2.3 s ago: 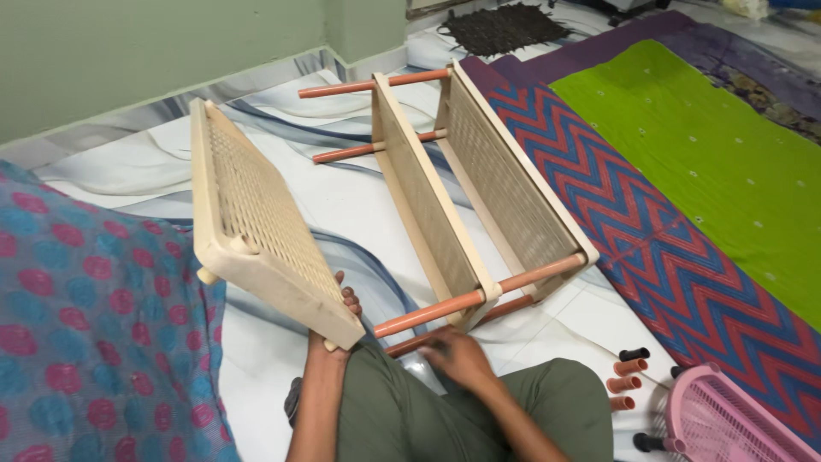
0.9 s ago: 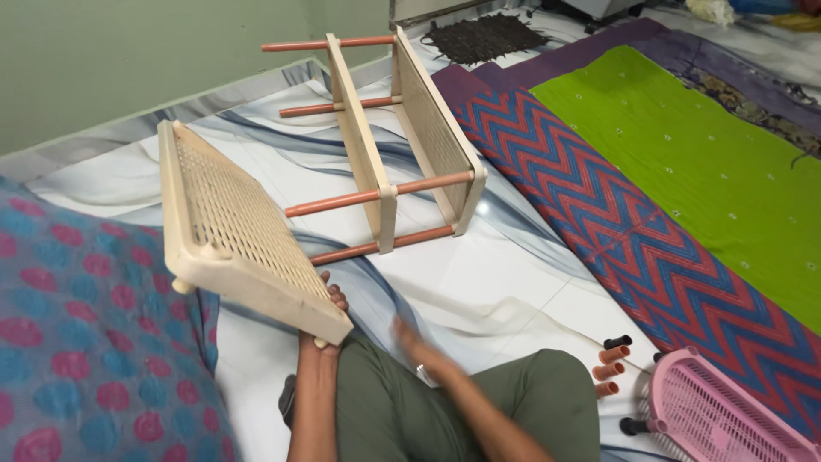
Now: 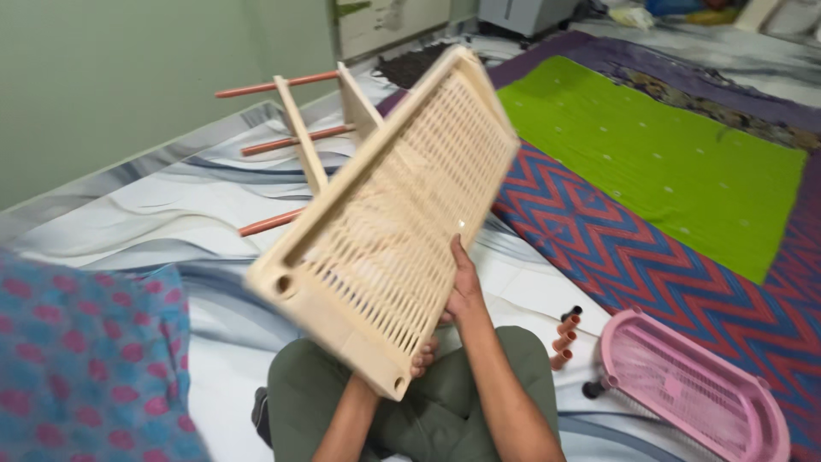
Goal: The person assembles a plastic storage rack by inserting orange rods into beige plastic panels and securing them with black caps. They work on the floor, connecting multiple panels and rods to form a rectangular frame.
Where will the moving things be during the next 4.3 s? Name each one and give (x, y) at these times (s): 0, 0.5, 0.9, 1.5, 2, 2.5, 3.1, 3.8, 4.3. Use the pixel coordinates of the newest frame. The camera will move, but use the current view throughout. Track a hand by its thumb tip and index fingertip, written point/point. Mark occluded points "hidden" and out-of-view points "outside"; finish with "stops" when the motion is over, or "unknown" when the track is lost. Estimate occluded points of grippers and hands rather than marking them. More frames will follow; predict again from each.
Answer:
beige slotted shelf panel: (391, 218) (495, 249) (475, 268) (477, 257) (474, 255) stops
beige two-shelf rack frame: (331, 128) (331, 128) (331, 128) (331, 128) (331, 128) (331, 128) (337, 133) (316, 140) (310, 133)
long orange rod: (272, 222) (272, 222) (272, 222) (272, 222) (272, 222) (272, 222) (298, 208) (345, 211) (350, 228)
long orange rod: (310, 264) (310, 264) (310, 264) (310, 264) (310, 264) (310, 264) (336, 252) (353, 271) (346, 289)
long orange rod: (246, 90) (246, 90) (246, 90) (246, 90) (246, 90) (246, 90) (252, 80) (189, 113) (184, 121)
long orange rod: (267, 146) (267, 146) (267, 146) (267, 146) (267, 146) (267, 146) (272, 135) (224, 171) (216, 179)
left hand: (390, 313)/(433, 323) (384, 281)/(401, 277) (397, 293)/(403, 294) (398, 293)/(394, 295) (378, 290)/(413, 295) (396, 238)/(407, 251) (258, 222)/(287, 213) (327, 222)/(328, 232) (324, 221)/(326, 220)
right hand: (460, 239)/(427, 238) (520, 268)/(523, 264) (503, 269)/(511, 273) (494, 261)/(511, 260) (393, 304)/(396, 273) (413, 275)/(426, 249) (381, 186)/(376, 190) (394, 172)/(390, 182) (351, 218)/(334, 224)

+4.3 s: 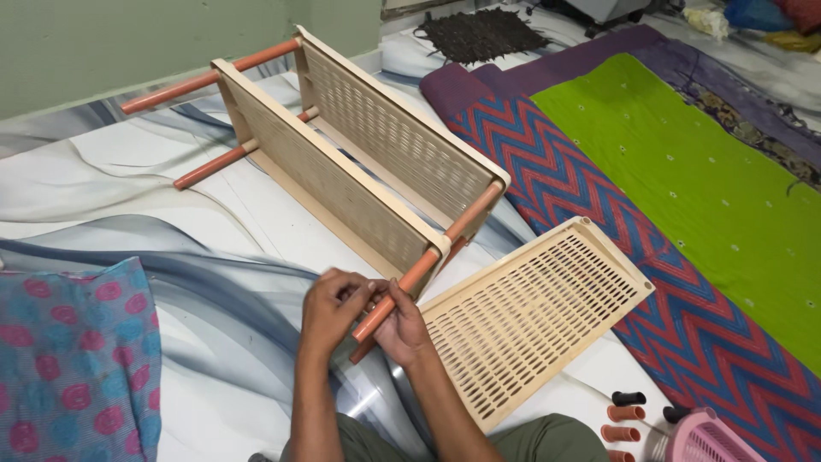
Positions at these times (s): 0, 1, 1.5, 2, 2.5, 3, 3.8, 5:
beige two-shelf rack frame: (363, 164) (361, 160) (365, 159) (361, 168) (362, 162) (364, 163) (360, 161) (346, 155)
long orange rod: (395, 295) (399, 286) (393, 285) (392, 297) (390, 286) (391, 292) (370, 292) (567, 352)
long orange rod: (367, 346) (404, 306) (397, 313) (374, 343) (378, 333) (376, 338) (392, 317) (382, 302)
long orange rod: (209, 168) (214, 173) (216, 169) (210, 180) (213, 175) (212, 177) (207, 175) (232, 159)
left hand: (363, 289)/(364, 284) (416, 234)/(408, 211) (416, 232)/(412, 207) (413, 230)/(412, 207) (416, 226)/(415, 205) (414, 228)/(412, 207) (413, 227)/(412, 206) (379, 324)/(370, 319)
right hand: (396, 278)/(372, 283) (382, 279)/(376, 296) (376, 276)/(367, 292) (398, 273)/(382, 278) (395, 264)/(377, 276) (401, 267)/(383, 285) (360, 296)/(344, 310) (582, 365)/(574, 351)

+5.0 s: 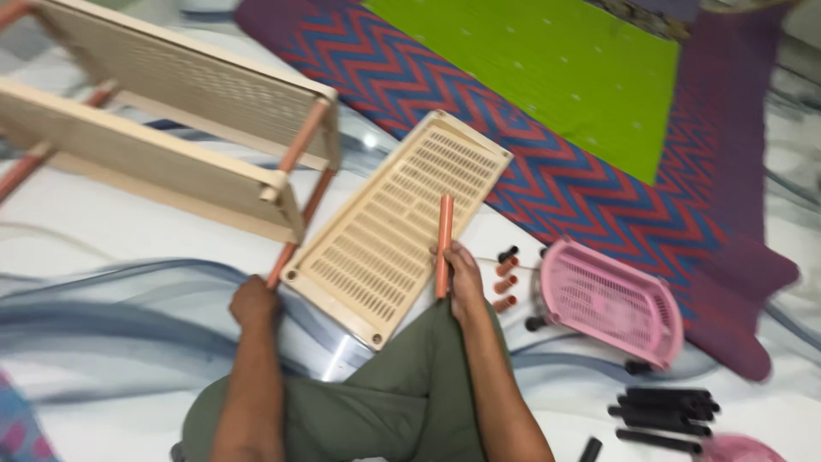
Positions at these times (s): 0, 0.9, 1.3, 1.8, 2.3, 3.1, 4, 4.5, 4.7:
beige two-shelf rack frame: (160, 128) (203, 179) (223, 171) (225, 141) (149, 130) (134, 121) (149, 135) (161, 149) (346, 155)
long orange rod: (444, 246) (515, 331) (503, 318) (518, 305) stops
long orange rod: (278, 267) (278, 289) (281, 284) (284, 274) (273, 271) (283, 269) (298, 285) (312, 281) (365, 264)
long orange rod: (17, 175) hidden hidden hidden outside outside outside outside (16, 256)
left hand: (271, 288)/(261, 288) (278, 317)/(250, 315) (288, 308)/(266, 308) (291, 314)/(270, 301) (267, 288)/(255, 289) (295, 279)/(283, 293) (294, 285)/(300, 300) (313, 285)/(323, 279) (374, 282)/(375, 269)
right hand: (448, 252)/(442, 243) (524, 367)/(522, 350) (517, 368)/(521, 342) (527, 342)/(537, 328) (376, 308)/(378, 290) (296, 220)/(308, 196) (317, 220)/(329, 196) (341, 254)/(345, 242) (387, 309)/(379, 298)

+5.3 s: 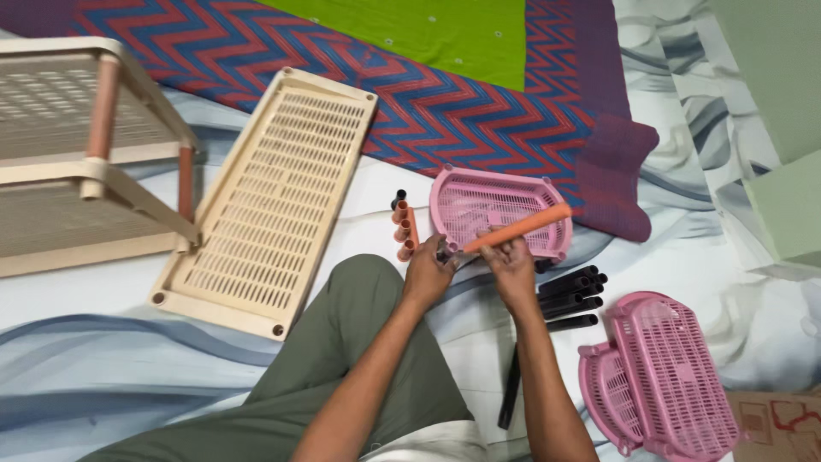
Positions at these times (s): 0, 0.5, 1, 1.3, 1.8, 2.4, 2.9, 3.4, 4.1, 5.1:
long orange rod: (516, 228) (480, 232) (485, 231) (475, 232) (475, 230) (476, 233) (509, 204) (429, 270) (427, 253) (409, 235)
left hand: (456, 260)/(442, 234) (454, 271)/(445, 243) (454, 272)/(444, 240) (452, 272)/(447, 242) (453, 275)/(447, 244) (445, 278)/(448, 233) (448, 276)/(450, 234) (401, 253)/(406, 240) (248, 338)/(248, 326) (162, 347)/(168, 329)
right hand: (484, 247)/(494, 228) (462, 245)/(467, 229) (463, 244)/(469, 231) (462, 244)/(466, 232) (458, 244)/(466, 238) (463, 246)/(472, 232) (488, 222)/(493, 211) (435, 294)/(448, 281) (417, 280)/(432, 263) (396, 263)/(402, 242)

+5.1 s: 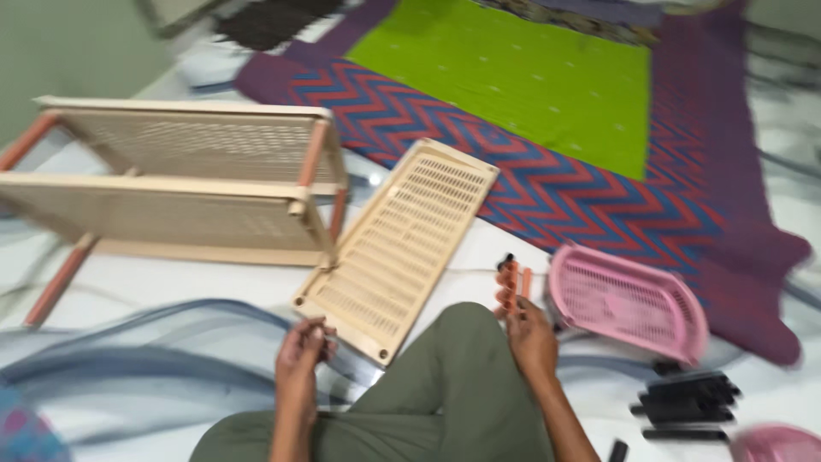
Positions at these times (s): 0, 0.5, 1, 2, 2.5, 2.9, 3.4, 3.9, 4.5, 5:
beige two-shelf rack frame: (180, 182) (180, 182) (211, 168) (277, 199) (272, 200) (272, 203) (270, 210) (268, 206) (263, 214) (257, 212)
long orange rod: hidden outside outside (62, 307) (142, 346) (163, 345) (177, 382) (164, 380) (206, 371) (216, 373)
long orange rod: (55, 287) (55, 287) (53, 287) (158, 346) (213, 358) (254, 367) hidden hidden (278, 370) (274, 362)
left hand: (318, 333)/(322, 321) (198, 288)/(195, 280) (198, 258)/(198, 254) (32, 355)/(59, 355) (162, 384)/(183, 384) (117, 428)/(134, 414) (111, 339)/(135, 319) (142, 331)/(135, 323) (181, 327)/(161, 332) (187, 330)/(167, 322)
right hand: (509, 315)/(517, 297) (308, 241)/(328, 203) (337, 211)/(336, 188) (408, 193)/(411, 174) (218, 344)/(214, 341) (180, 355)/(163, 378) (186, 384)/(151, 412) (177, 421)/(165, 423) (219, 405)/(236, 408) (241, 371)/(228, 404)

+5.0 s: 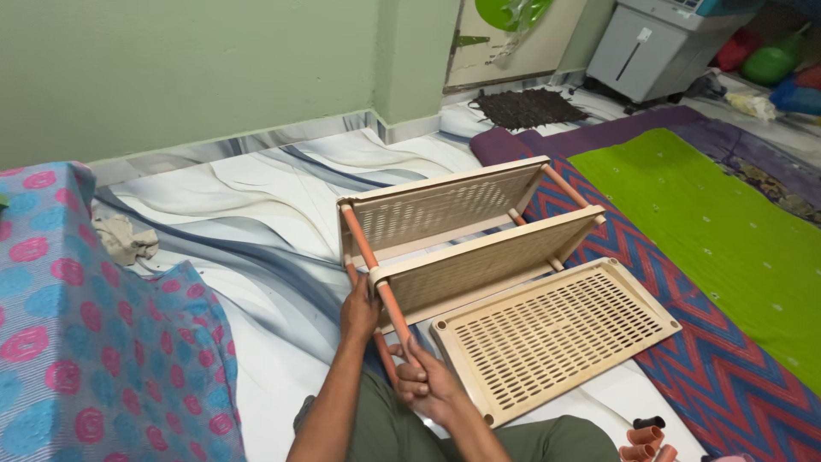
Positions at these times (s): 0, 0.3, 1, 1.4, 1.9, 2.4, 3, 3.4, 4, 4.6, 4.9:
beige two-shelf rack frame: (464, 241) (464, 243) (461, 232) (457, 234) (461, 234) (452, 240) (456, 225) stops
long orange rod: (399, 327) (427, 343) (673, 432) outside outside outside stops
long orange rod: (386, 359) (385, 364) (394, 369) (397, 362) (400, 363) (396, 373) (422, 364) (424, 366) (415, 370) (416, 366) (429, 365)
left hand: (382, 289)/(374, 276) (380, 292)/(369, 275) (384, 289)/(373, 280) (380, 292)/(368, 280) (383, 288)/(377, 277) (378, 287)/(370, 283) (392, 267)/(387, 262) (382, 269)/(388, 275) (402, 278)/(400, 279) (397, 275)/(396, 275) (388, 272)/(391, 273)
right hand: (412, 338)/(392, 354) (429, 369)/(437, 364) outside/(678, 460) outside outside (630, 449)/(646, 440) (437, 367)/(416, 375) (427, 375)/(411, 376) (424, 401)/(433, 388) (414, 386)/(423, 378) (428, 385)/(422, 389)

